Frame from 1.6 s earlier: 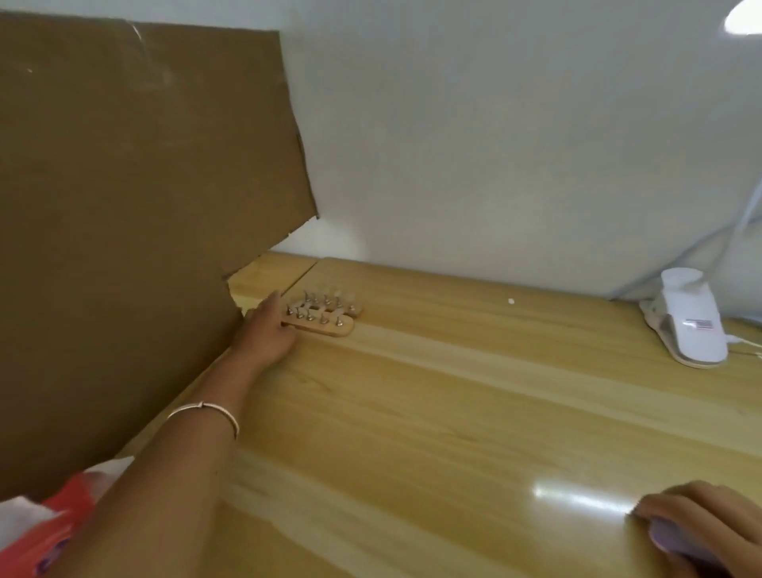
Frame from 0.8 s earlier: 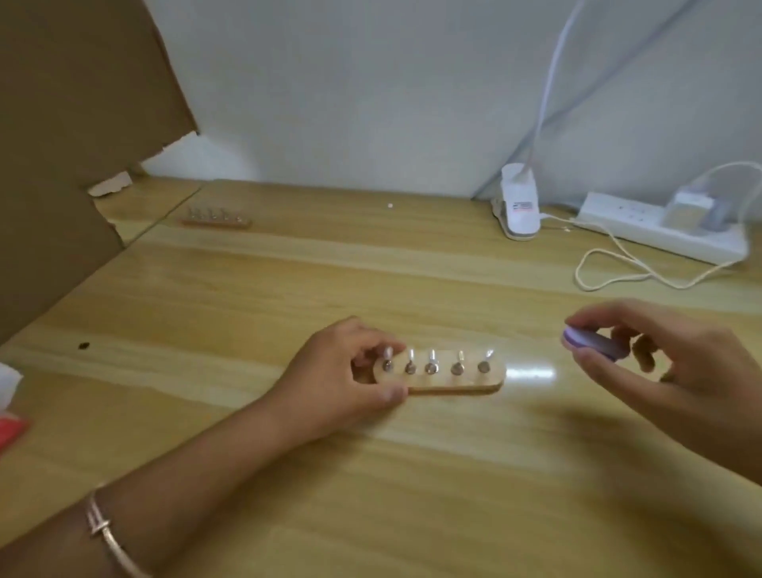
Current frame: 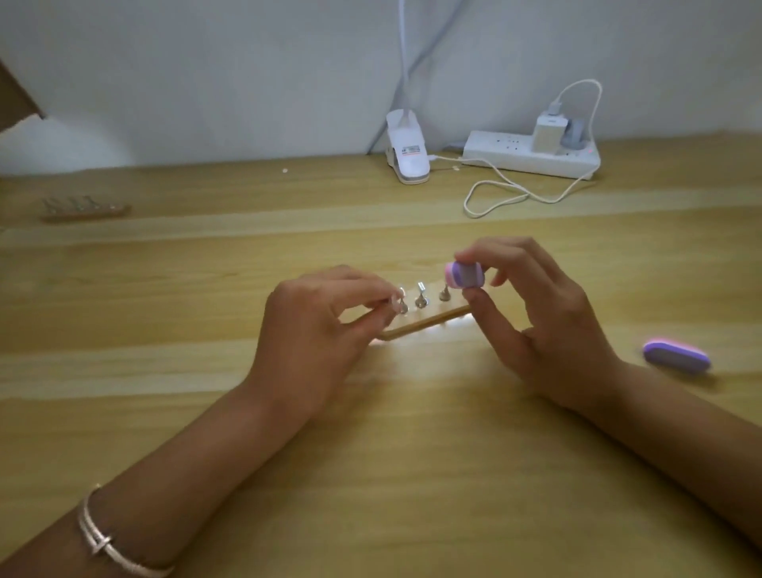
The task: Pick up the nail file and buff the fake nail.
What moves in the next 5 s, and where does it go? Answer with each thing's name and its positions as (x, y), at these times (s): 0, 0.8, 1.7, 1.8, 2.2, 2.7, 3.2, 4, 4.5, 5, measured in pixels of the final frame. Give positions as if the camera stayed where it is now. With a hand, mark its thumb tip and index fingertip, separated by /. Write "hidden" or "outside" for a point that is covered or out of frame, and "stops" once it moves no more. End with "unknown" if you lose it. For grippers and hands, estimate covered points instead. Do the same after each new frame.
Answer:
purple and pink nail buffer: (464, 275) (431, 340) (436, 332) (441, 323) (438, 333) (429, 337) (458, 304) (443, 331) (437, 346) (438, 345)
fake nail on metal peg: (394, 304) hidden hidden hidden hidden hidden (433, 345) hidden hidden hidden
left hand: (398, 302)/(402, 297) (420, 348)/(437, 334) (425, 347)/(443, 334) (427, 346)/(442, 333) (424, 344)/(444, 331) (418, 342)/(446, 330) (430, 344)/(440, 337) (427, 347)/(442, 331) (422, 343)/(440, 330) (422, 341)/(435, 332)
right hand: (477, 281)/(465, 257) (457, 334)/(434, 320) (466, 323)/(436, 312) (470, 316)/(441, 306) (467, 326)/(435, 317) (446, 338)/(424, 317) (461, 328)/(457, 293) (446, 345)/(441, 317) (445, 351)/(438, 324) (445, 349)/(440, 324)

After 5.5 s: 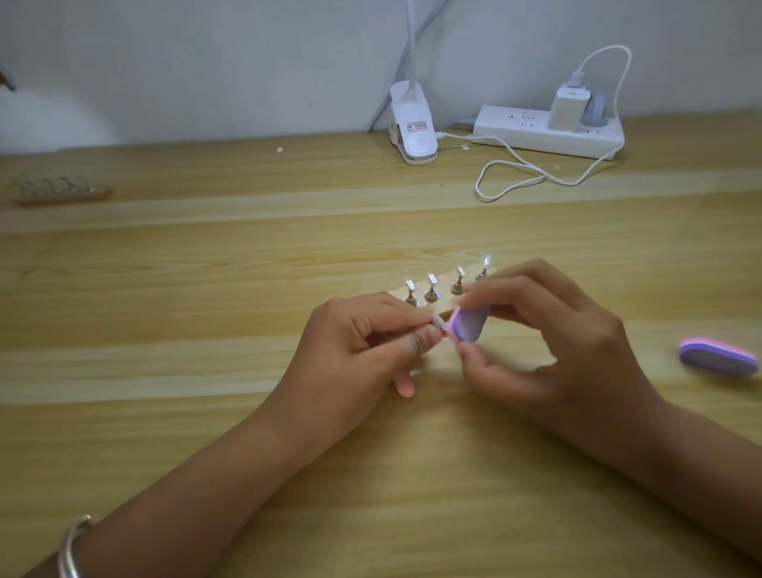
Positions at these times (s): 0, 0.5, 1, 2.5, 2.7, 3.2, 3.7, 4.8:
purple and pink nail buffer: (468, 322) (464, 326) (532, 327) (532, 355) (537, 349) (485, 307) (459, 327) (447, 347)
left hand: (434, 337)/(449, 331) (440, 337)/(451, 325) (456, 337)/(464, 329) (444, 343)/(460, 337) (447, 342)/(459, 333) (447, 343)/(457, 335) (444, 337)/(458, 328) (453, 342)/(464, 328)
right hand: (468, 339)/(467, 316) (466, 337)/(465, 311) (487, 328)/(489, 333) (459, 330)/(469, 333) (458, 332)/(459, 325) (490, 322)/(468, 275) (483, 324)/(454, 291) (481, 333)/(443, 305)

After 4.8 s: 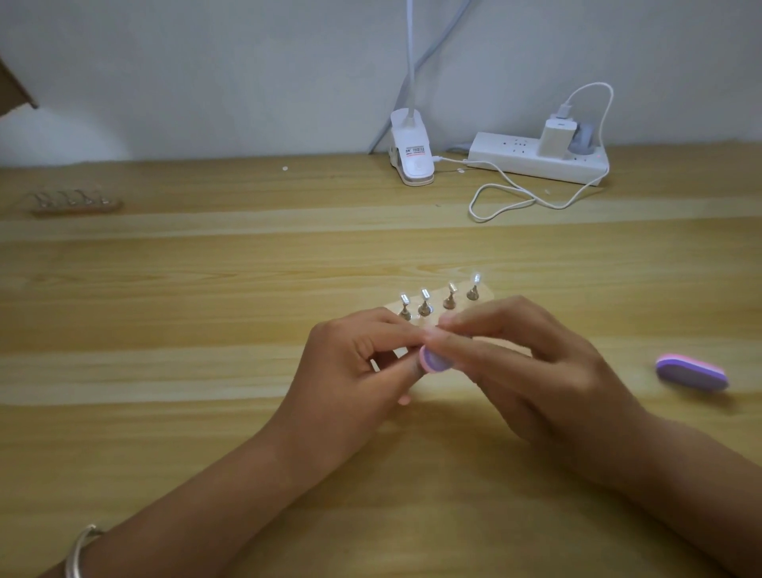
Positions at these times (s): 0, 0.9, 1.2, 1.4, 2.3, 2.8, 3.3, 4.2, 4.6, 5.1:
purple and pink nail buffer: (437, 358) (443, 348) (447, 339) (469, 306) (469, 313) (443, 351) (459, 329) (462, 334) (445, 361) (474, 320)
fake nail on metal peg: hidden hidden hidden (438, 329) (441, 332) (439, 336) (438, 340) hidden hidden (370, 282)
left hand: (442, 353)/(453, 340) (447, 342)/(456, 333) (447, 337)/(456, 330) (439, 337)/(446, 337) (441, 338)/(451, 344) (431, 338)/(444, 369) (434, 340)/(440, 375) (433, 345)/(446, 369) (434, 346)/(445, 370) (369, 293)/(387, 295)
right hand: (469, 345)/(434, 318) (469, 331)/(450, 309) (471, 329)/(453, 311) (483, 311)/(470, 295) (487, 313)/(473, 302) (472, 337)/(448, 325) (481, 323)/(460, 303) (478, 330)/(460, 318) (468, 348)/(446, 337) (488, 324)/(470, 303)

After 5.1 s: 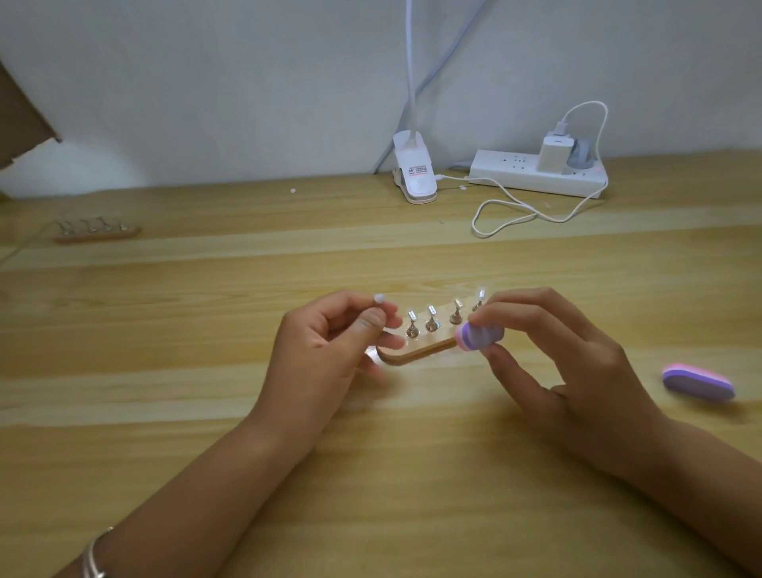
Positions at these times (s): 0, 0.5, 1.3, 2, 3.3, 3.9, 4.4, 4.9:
purple and pink nail buffer: (480, 335) (466, 347) (460, 353) (460, 353) (461, 356) (461, 349) (476, 332) (472, 341)
fake nail on metal peg: (379, 300) (397, 324) hidden hidden (395, 328) stops
fake nail on metal peg: (412, 324) (412, 324) (412, 324) (412, 324) (412, 324) (415, 319) (428, 325) (443, 352)
left hand: (377, 311)/(395, 313) (402, 334)/(406, 323) (406, 322)/(402, 313) (401, 326)/(404, 323) (415, 331)/(402, 294) (422, 327)/(424, 320) (424, 330)/(427, 325) (440, 355)/(451, 348)
right hand: (494, 339)/(476, 319) (480, 351)/(462, 333) (473, 354)/(456, 335) (474, 357)/(456, 336) (474, 357)/(454, 336) (477, 352)/(454, 338) (485, 343)/(471, 322) (482, 348)/(469, 319)

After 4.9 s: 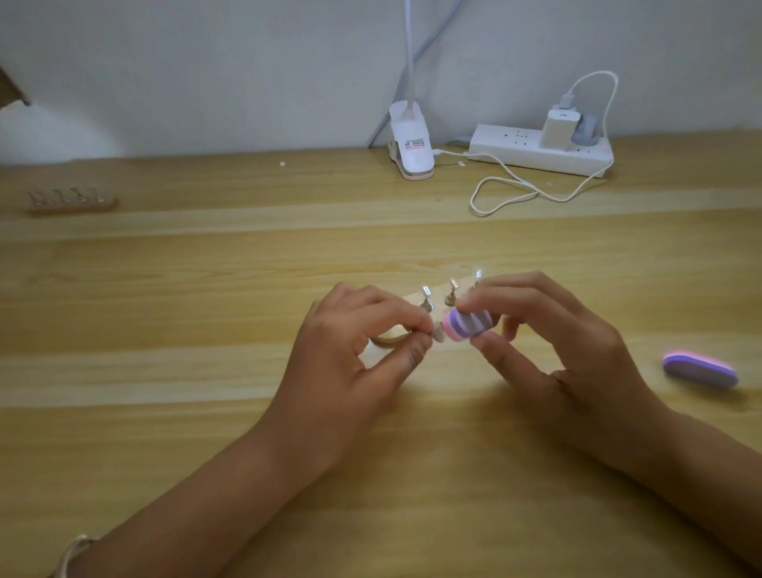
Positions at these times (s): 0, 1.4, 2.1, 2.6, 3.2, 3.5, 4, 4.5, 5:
purple and pink nail buffer: (468, 323) (507, 301) (465, 340) (463, 348) (456, 345) (497, 306) (472, 349) (476, 336) (468, 350)
fake nail on metal peg: (437, 334) (432, 306) (444, 344) (446, 345) (449, 346) (450, 347) (452, 349) hidden hidden
left hand: (433, 337)/(446, 331) (430, 317)/(434, 315) (436, 351)/(448, 339) (431, 356)/(454, 344) (439, 352)/(460, 335) (445, 356)/(449, 361) (444, 356)/(453, 349) (444, 357)/(459, 352) (447, 356)/(465, 347)
right hand: (478, 331)/(466, 300) (517, 318)/(506, 293) (490, 336)/(461, 314) (496, 334)/(456, 321) (486, 335)/(451, 319) (505, 324)/(486, 302) (479, 357)/(464, 333) (469, 351)/(473, 326) (468, 359)/(472, 345)

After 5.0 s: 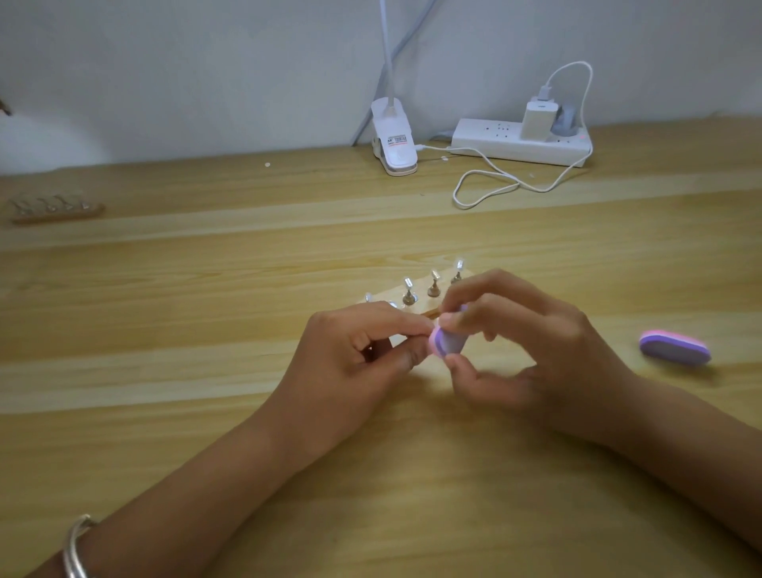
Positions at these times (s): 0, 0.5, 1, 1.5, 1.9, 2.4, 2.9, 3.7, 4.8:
purple and pink nail buffer: (448, 338) (434, 355) (453, 333) (453, 338) (467, 321) (455, 340) (457, 327) stops
left hand: (428, 345)/(445, 335) (425, 344)/(449, 327) (428, 339)/(437, 334) (425, 338)/(438, 338) (424, 333)/(441, 335) (428, 335)/(447, 333) (423, 334)/(446, 349) (424, 336)/(430, 372) (422, 330)/(424, 370)
right hand: (448, 347)/(452, 333) (435, 358)/(439, 342) (451, 345)/(460, 330) (452, 345)/(457, 331) (465, 329)/(473, 312) (457, 341)/(463, 327) (457, 331)/(462, 318) (456, 336)/(461, 327) (459, 337)/(462, 326)

